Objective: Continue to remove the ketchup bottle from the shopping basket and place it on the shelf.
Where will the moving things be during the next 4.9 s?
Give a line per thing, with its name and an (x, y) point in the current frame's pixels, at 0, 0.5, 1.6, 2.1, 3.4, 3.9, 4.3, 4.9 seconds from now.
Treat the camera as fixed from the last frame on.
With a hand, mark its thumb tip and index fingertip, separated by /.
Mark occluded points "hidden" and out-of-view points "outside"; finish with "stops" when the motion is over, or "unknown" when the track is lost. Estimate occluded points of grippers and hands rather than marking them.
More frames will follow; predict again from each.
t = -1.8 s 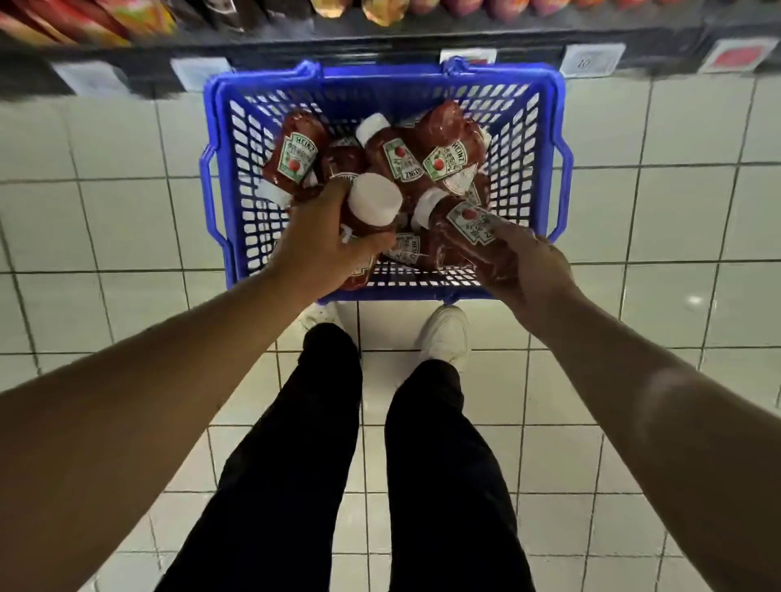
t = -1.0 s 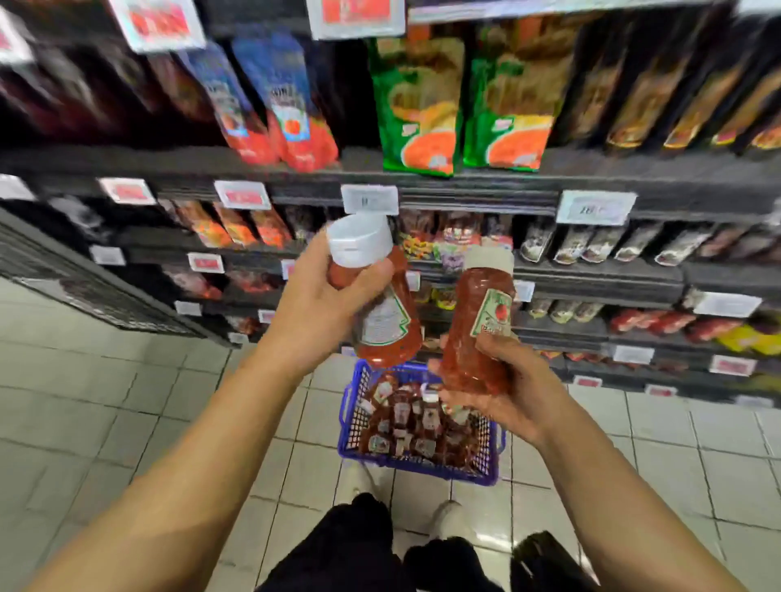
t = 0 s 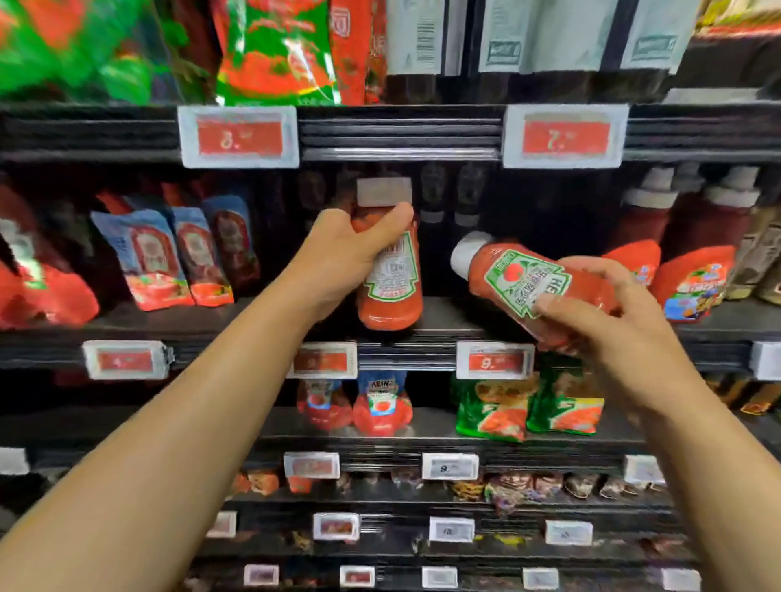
Heinz ketchup bottle with white cap: (388, 259) (383, 233) (376, 219) (378, 203) (410, 200) (426, 196) stops
Heinz ketchup bottle with white cap: (531, 287) (463, 261) (432, 270) stops
left hand: (412, 218)/(406, 230) (407, 202)/(398, 181) (395, 259)/(396, 221) (384, 228)/(377, 204) (422, 185)/(403, 153) (423, 209)/(406, 174) (415, 227)/(417, 209) (406, 197)/(402, 165)
right hand: (536, 304)/(552, 267) (477, 253)/(487, 249) (354, 180)/(363, 171) (415, 176)/(413, 212) (416, 226)/(414, 205) (425, 218)/(434, 187) (415, 212)/(441, 185) (425, 222)/(438, 189)

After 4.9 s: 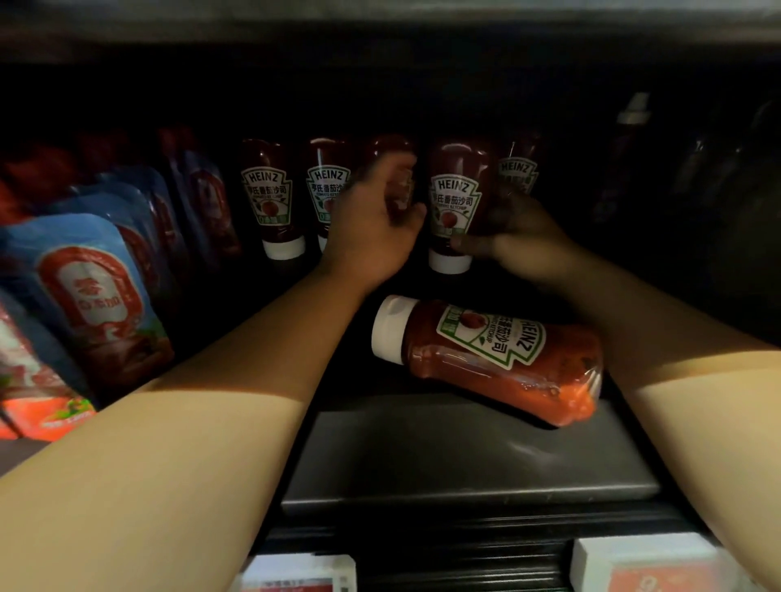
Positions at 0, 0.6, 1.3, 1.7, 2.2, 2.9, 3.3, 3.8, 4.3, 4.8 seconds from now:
Heinz ketchup bottle with white cap: (492, 353) (492, 353) (492, 353) (492, 353) (495, 346) (556, 234) (529, 211) (528, 199) (534, 205) (525, 202)
left hand: (421, 207)/(413, 155) (395, 199)/(362, 117) (388, 183)/(374, 129) (477, 279)/(490, 279) (455, 389)/(468, 294) (546, 233)/(547, 212) (478, 213)/(478, 191) (461, 201)/(449, 127) (503, 197)/(539, 117) (496, 178)/(501, 124)
right hand: (450, 244)/(464, 192) (450, 239)/(475, 191) (460, 220)/(483, 207) (499, 233)/(498, 245) (517, 417)/(506, 308) (529, 168)/(563, 136) (494, 160)/(542, 137) (487, 227)/(566, 176) (504, 225)/(534, 186) (496, 235)/(533, 195)

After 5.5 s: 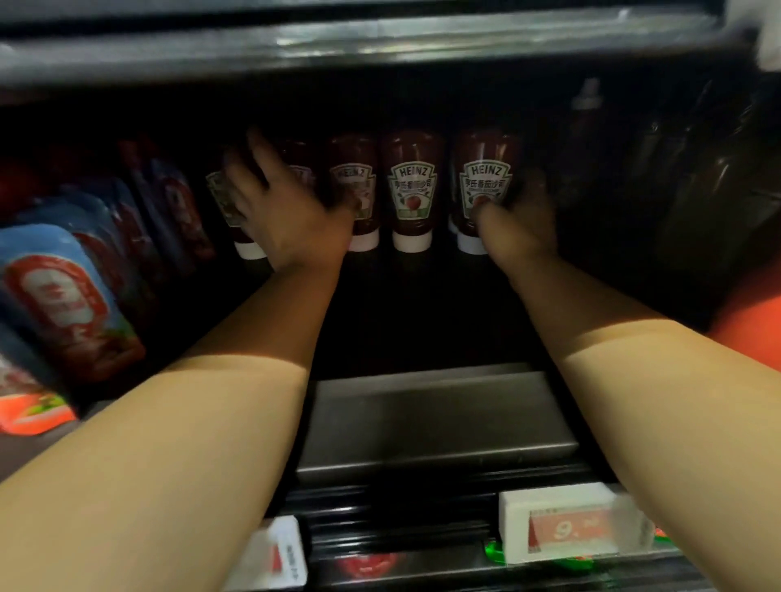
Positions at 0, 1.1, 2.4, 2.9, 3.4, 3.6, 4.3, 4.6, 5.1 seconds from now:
left hand: (345, 179)/(247, 125) (275, 219)/(205, 194) (300, 285)/(301, 274) outside outside outside outside outside outside
right hand: (473, 204)/(510, 174) (453, 214)/(495, 181) (515, 309)/(523, 284) outside outside outside outside outside outside

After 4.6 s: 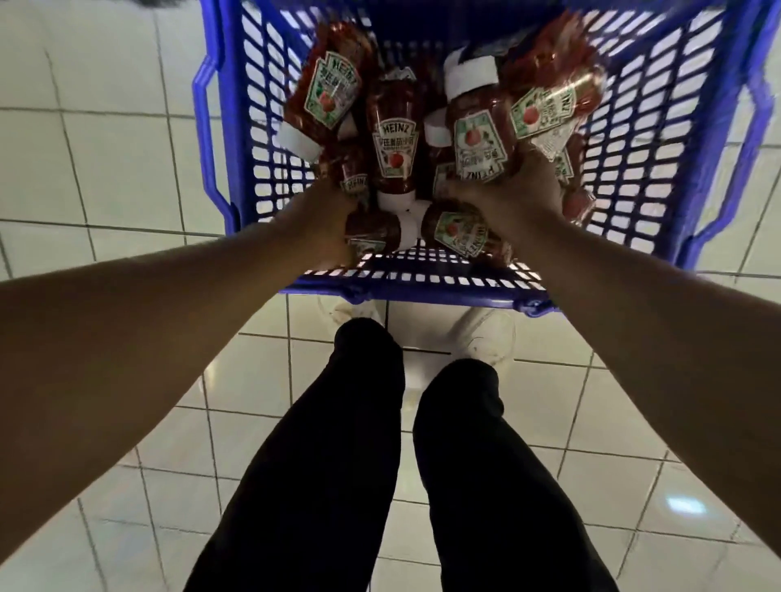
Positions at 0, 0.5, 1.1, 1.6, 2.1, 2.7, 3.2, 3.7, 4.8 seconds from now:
Heinz ketchup bottle with white cap: (364, 232) (362, 132) hidden hidden hidden hidden hidden hidden hidden
left hand: (362, 254)/(362, 212) (297, 239)/(350, 65) unknown

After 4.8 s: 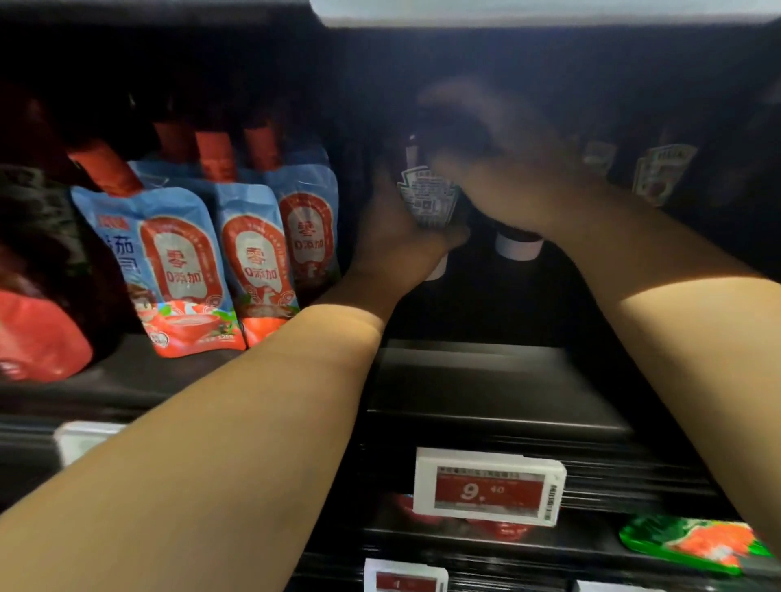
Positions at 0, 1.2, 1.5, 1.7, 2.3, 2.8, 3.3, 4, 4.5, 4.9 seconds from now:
Heinz ketchup bottle with white cap: (430, 201) (427, 186) (415, 182) (405, 178) (406, 184) (409, 181) (409, 181) (409, 179) (404, 181) (412, 178)
Heinz ketchup bottle with white cap: (522, 220) (522, 220) (522, 220) (522, 220) (522, 220) (569, 181) (553, 179) (513, 188) (495, 182) (488, 180)
left hand: (464, 236)/(405, 160) (424, 224)/(405, 166) (425, 216)/(396, 173) (416, 206)/(393, 179) (421, 207)/(386, 161) (551, 236)/(520, 169) (560, 232)/(524, 181) (434, 203)/(377, 171) (434, 210)/(370, 173) (438, 212)/(390, 185)
right hand: (437, 154)/(421, 101) (431, 210)/(445, 175) (421, 209)/(437, 186) (422, 210)/(433, 181) (462, 200)/(451, 173) (549, 205)/(579, 153) (559, 238)/(547, 200) (477, 202)/(514, 170) (465, 220)/(487, 183) (461, 221)/(484, 186)

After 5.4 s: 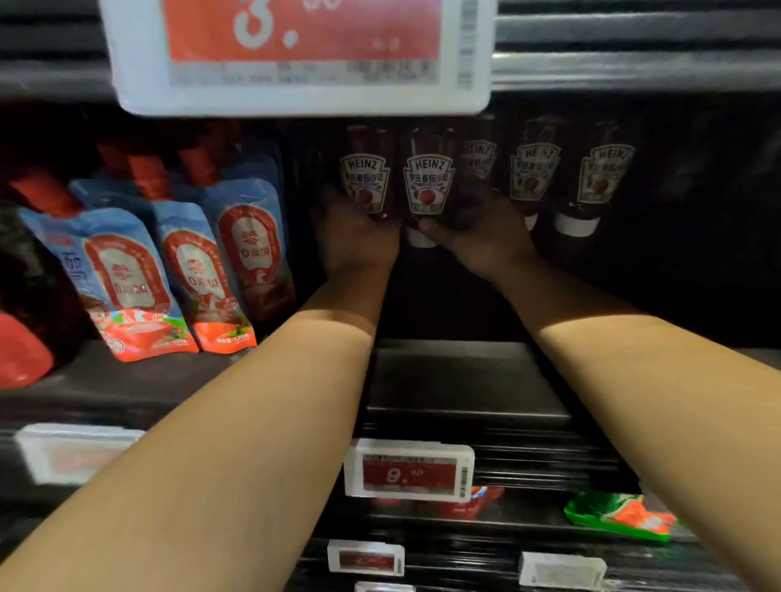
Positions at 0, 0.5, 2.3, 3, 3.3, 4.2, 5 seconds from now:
Heinz ketchup bottle with white cap: hidden hidden outside outside outside outside (498, 260)
Heinz ketchup bottle with white cap: hidden hidden outside outside outside outside (702, 305)
left hand: (393, 213)/(333, 187) (407, 221)/(398, 213) outside outside outside outside (600, 285)/(556, 269)
right hand: (418, 225)/(438, 194) (553, 259)/(566, 241) outside unknown

